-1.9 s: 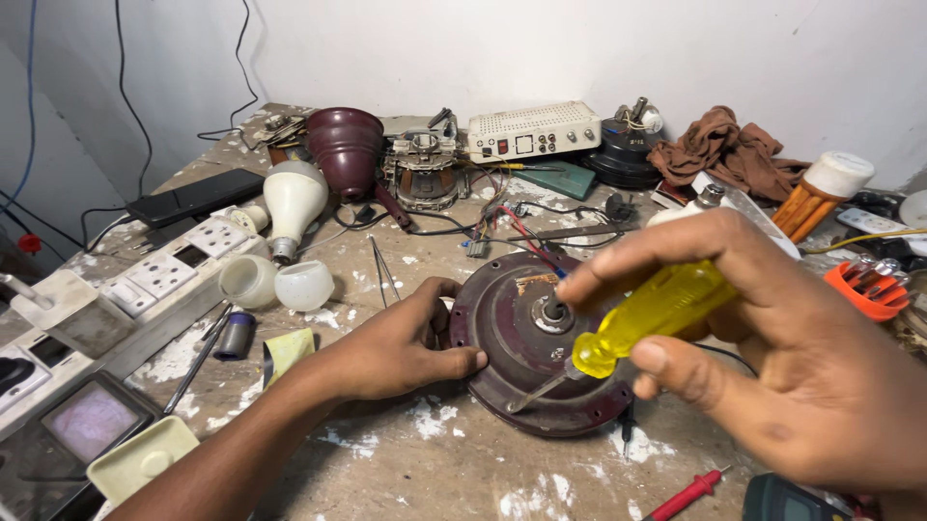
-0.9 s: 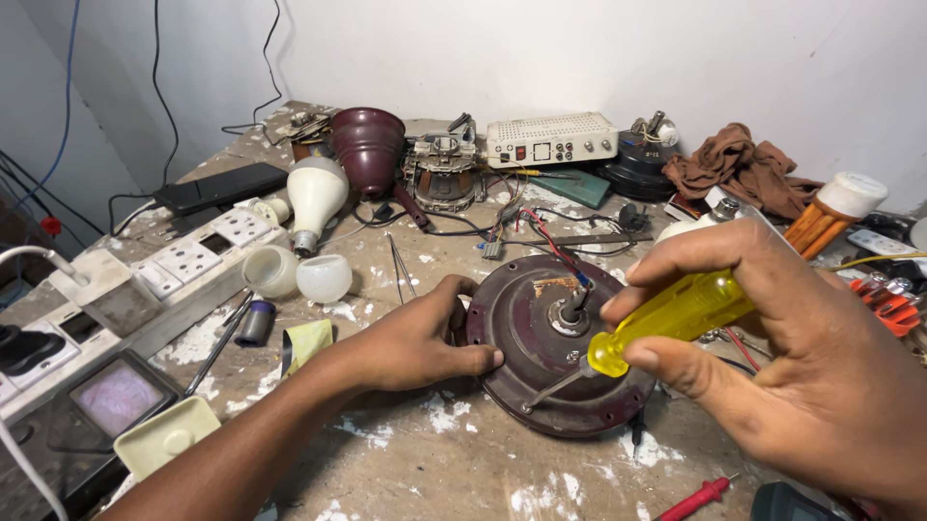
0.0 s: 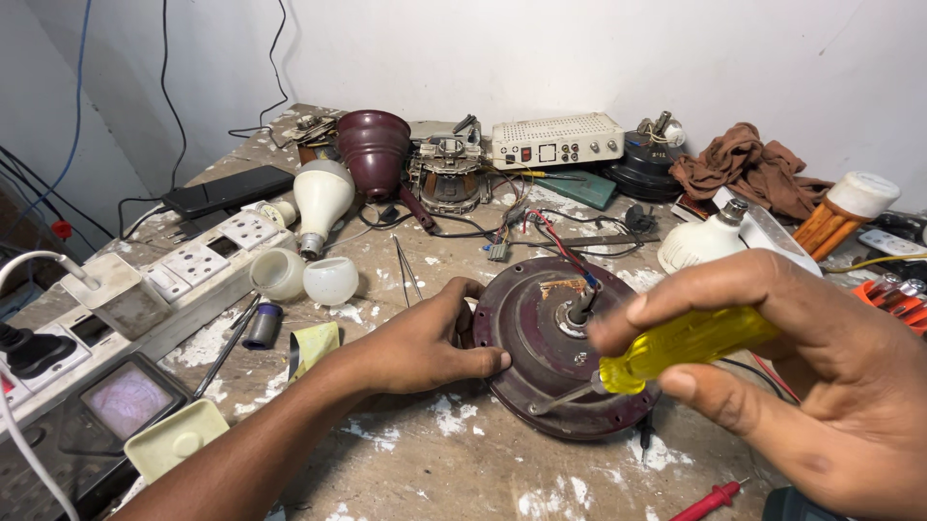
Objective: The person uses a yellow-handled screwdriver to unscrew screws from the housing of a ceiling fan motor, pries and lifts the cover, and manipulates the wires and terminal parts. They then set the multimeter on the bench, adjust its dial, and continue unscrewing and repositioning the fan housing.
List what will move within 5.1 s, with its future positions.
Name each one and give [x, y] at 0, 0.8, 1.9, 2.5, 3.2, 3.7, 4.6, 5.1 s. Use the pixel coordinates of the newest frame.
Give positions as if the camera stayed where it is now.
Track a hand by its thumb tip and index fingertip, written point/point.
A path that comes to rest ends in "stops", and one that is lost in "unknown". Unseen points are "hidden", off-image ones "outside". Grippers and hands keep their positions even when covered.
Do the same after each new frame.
yellow-handled screwdriver: [655, 356] [650, 336] [639, 320] [634, 329] [660, 321] [665, 310] [671, 303] [675, 294]
maroon ceiling fan motor: [565, 349] [567, 345] [565, 347] [565, 347] [571, 349] [572, 346] [577, 343] [582, 335]
left hand: [505, 360]/[488, 301] [508, 358]/[489, 298] [507, 363]/[489, 301] [508, 363]/[489, 297] [507, 364]/[489, 303] [510, 360]/[491, 303] [514, 357]/[493, 297] [520, 349]/[498, 291]
right hand: [670, 381]/[642, 309] [645, 364]/[623, 263] [624, 359]/[651, 220] [623, 368]/[626, 264] [695, 340]/[681, 229] [704, 318]/[697, 209] [708, 309]/[696, 196] [712, 300]/[702, 185]

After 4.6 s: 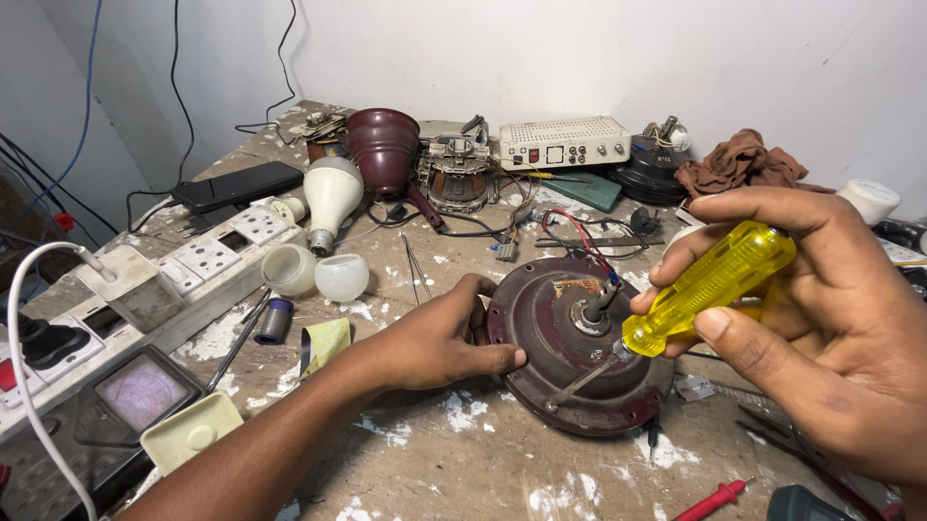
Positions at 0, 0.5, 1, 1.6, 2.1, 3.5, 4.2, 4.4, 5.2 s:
yellow-handled screwdriver: [678, 308] [681, 299] [675, 298] [625, 340] [635, 321] [616, 322] [676, 293] [799, 305] [689, 391]
maroon ceiling fan motor: [581, 346] [585, 338] [584, 338] [558, 352] [542, 340] [562, 337] [574, 321] stops
left hand: [521, 359]/[498, 300] [526, 351]/[503, 294] [525, 349]/[504, 295] [508, 362]/[485, 299] [498, 352]/[485, 298] [514, 351]/[491, 293] [527, 334]/[505, 293] [534, 334]/[505, 298] [525, 389]/[514, 276]
right hand: [713, 315]/[703, 207] [716, 306]/[708, 196] [706, 306]/[698, 196] [618, 364]/[611, 256] [568, 337]/[599, 236] [602, 340]/[599, 252] [709, 297]/[728, 231] [840, 290]/[894, 273] [574, 397]/[571, 372]

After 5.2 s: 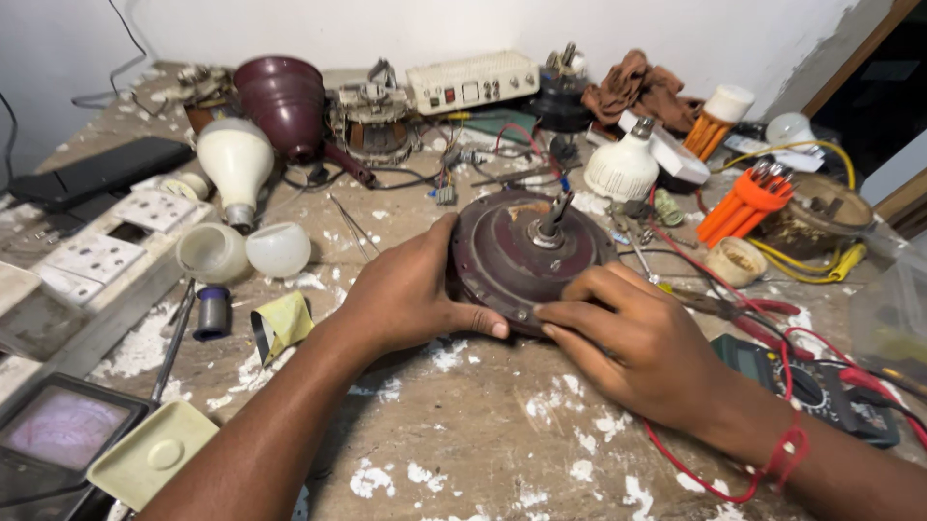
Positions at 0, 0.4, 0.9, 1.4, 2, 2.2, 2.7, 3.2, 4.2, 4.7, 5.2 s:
left hand: [501, 345]/[459, 222] [511, 357]/[443, 243] [518, 365]/[437, 256] [495, 362]/[450, 224] [474, 329]/[449, 211] [455, 306]/[457, 246] [452, 305]/[444, 283] [459, 303]/[452, 275] [478, 278]/[473, 308] [461, 263]/[463, 296] [466, 251]/[461, 299]
right hand: [559, 341]/[552, 315] [543, 345]/[540, 323] [555, 343]/[544, 320] [564, 363]/[538, 334] [625, 300]/[638, 237] [607, 331]/[629, 244] [571, 365]/[572, 348] [571, 360]/[571, 341] [629, 307]/[611, 285] [553, 375]/[550, 318] [571, 370]/[564, 329]

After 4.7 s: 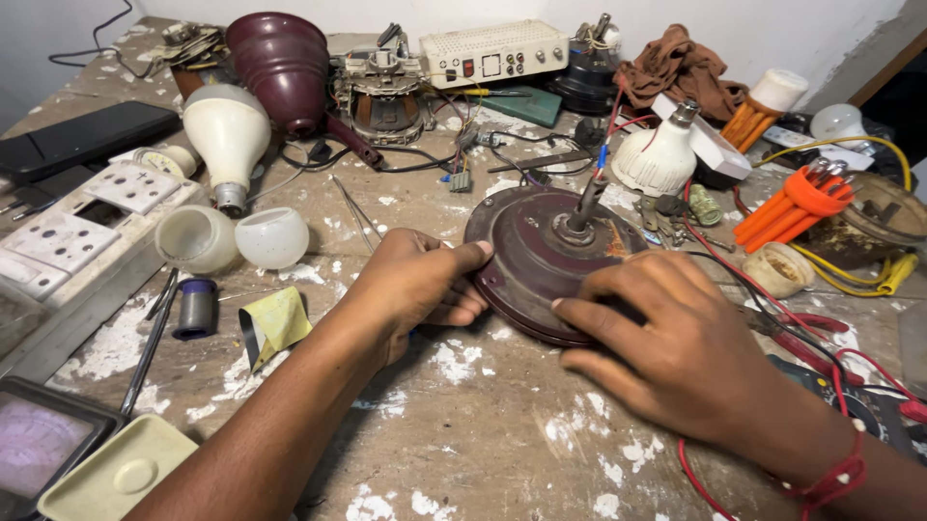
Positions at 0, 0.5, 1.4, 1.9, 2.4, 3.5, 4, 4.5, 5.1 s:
maroon ceiling fan motor: [559, 263] [556, 266] [564, 239] [566, 235] [562, 229] [539, 209] [537, 214] [533, 219] [538, 240]
left hand: [481, 249]/[481, 283] [487, 238]/[480, 285] [520, 287]/[519, 226] [528, 272]/[526, 235] [524, 248]/[520, 217] [470, 210]/[458, 189] [460, 205]/[444, 188] [433, 200]/[431, 177] [423, 235]/[459, 196]
right hand: [572, 365]/[571, 309] [589, 360]/[585, 320] [582, 289]/[588, 260] [580, 290]/[588, 256] [582, 292]/[596, 237] [631, 249]/[650, 200] [635, 237]/[642, 206] [616, 259]/[636, 220] [597, 288]/[616, 248]

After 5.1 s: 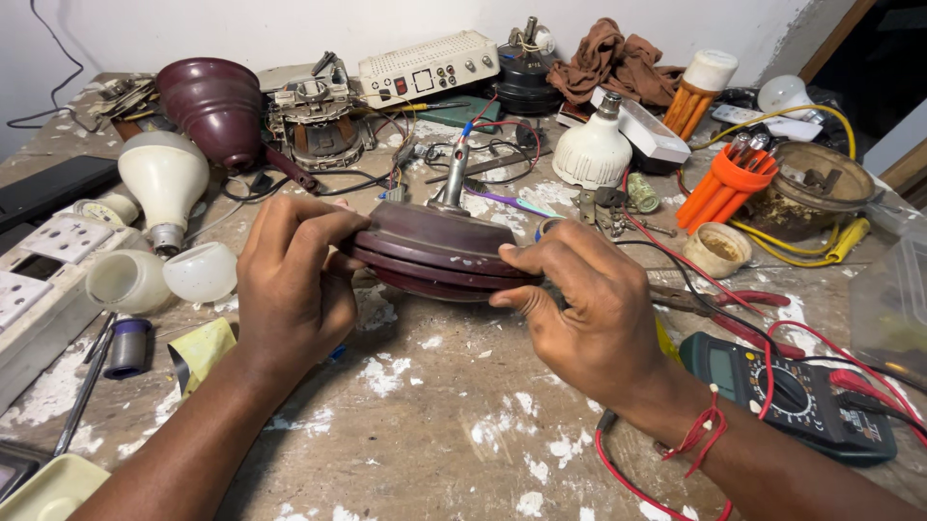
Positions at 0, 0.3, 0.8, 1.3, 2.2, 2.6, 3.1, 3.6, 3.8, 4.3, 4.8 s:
maroon ceiling fan motor: [439, 252] [440, 256] [447, 259] [458, 265] [455, 271] [456, 278] [468, 317] [472, 323] [468, 324] [457, 339] [457, 339]
metal tweezers: [288, 233] [288, 233] [288, 233] [288, 233] [288, 233] [288, 233] [288, 233] [288, 233] [288, 233] [288, 233] [271, 220]
left hand: [333, 258]/[352, 219] [350, 264]/[358, 231] [358, 279]/[366, 246] [407, 303]/[404, 258] [420, 314]/[422, 275] [422, 327]/[411, 279] [448, 424]/[447, 259] [459, 384]/[471, 264] [406, 291]/[416, 271] [161, 195]/[154, 183] [177, 171]/[213, 196]
right hand: [504, 293]/[510, 252] [468, 318]/[490, 257] [480, 302]/[498, 251] [491, 302]/[499, 268] [484, 323]/[495, 287] [474, 340]/[488, 290] [493, 420]/[508, 373] [508, 436]/[517, 377] [499, 420]/[520, 357] [307, 281]/[335, 259] [315, 239]/[334, 227]

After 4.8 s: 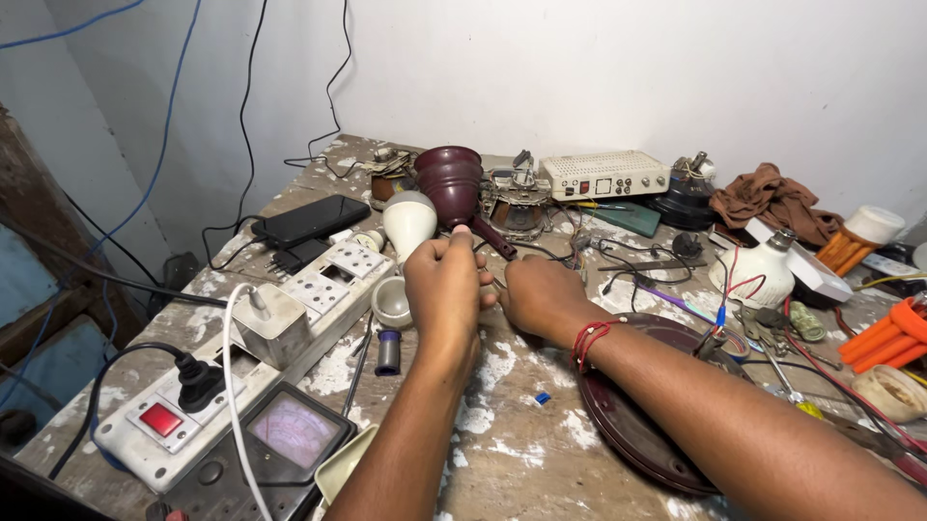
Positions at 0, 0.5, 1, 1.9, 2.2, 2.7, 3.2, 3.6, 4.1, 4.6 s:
maroon ceiling fan motor: [669, 405] [669, 405] [669, 405] [669, 405] [687, 405] [671, 405] [633, 385] [582, 347] [577, 359] [581, 358]
metal tweezers: [509, 277] [512, 263] [580, 310] [645, 310] [854, 287] [836, 317] [857, 333] [767, 294] [695, 262] [622, 263]
left hand: [461, 229]/[472, 251] [480, 223]/[473, 236] [574, 260]/[566, 279] [619, 316]/[611, 306] [656, 373]/[632, 318] [692, 365]/[667, 358] [641, 346]/[637, 330] [580, 309]/[570, 295] [588, 320]/[571, 296] [587, 321]/[577, 300]
right hand: [508, 296]/[520, 290] [514, 256]/[517, 279] [603, 309]/[578, 318] [660, 322]/[632, 325] [860, 319]/[826, 306] [832, 329]/[824, 324] [857, 343]/[850, 338] [781, 360]/[778, 365] [684, 277]/[692, 273] [624, 289]/[621, 282]

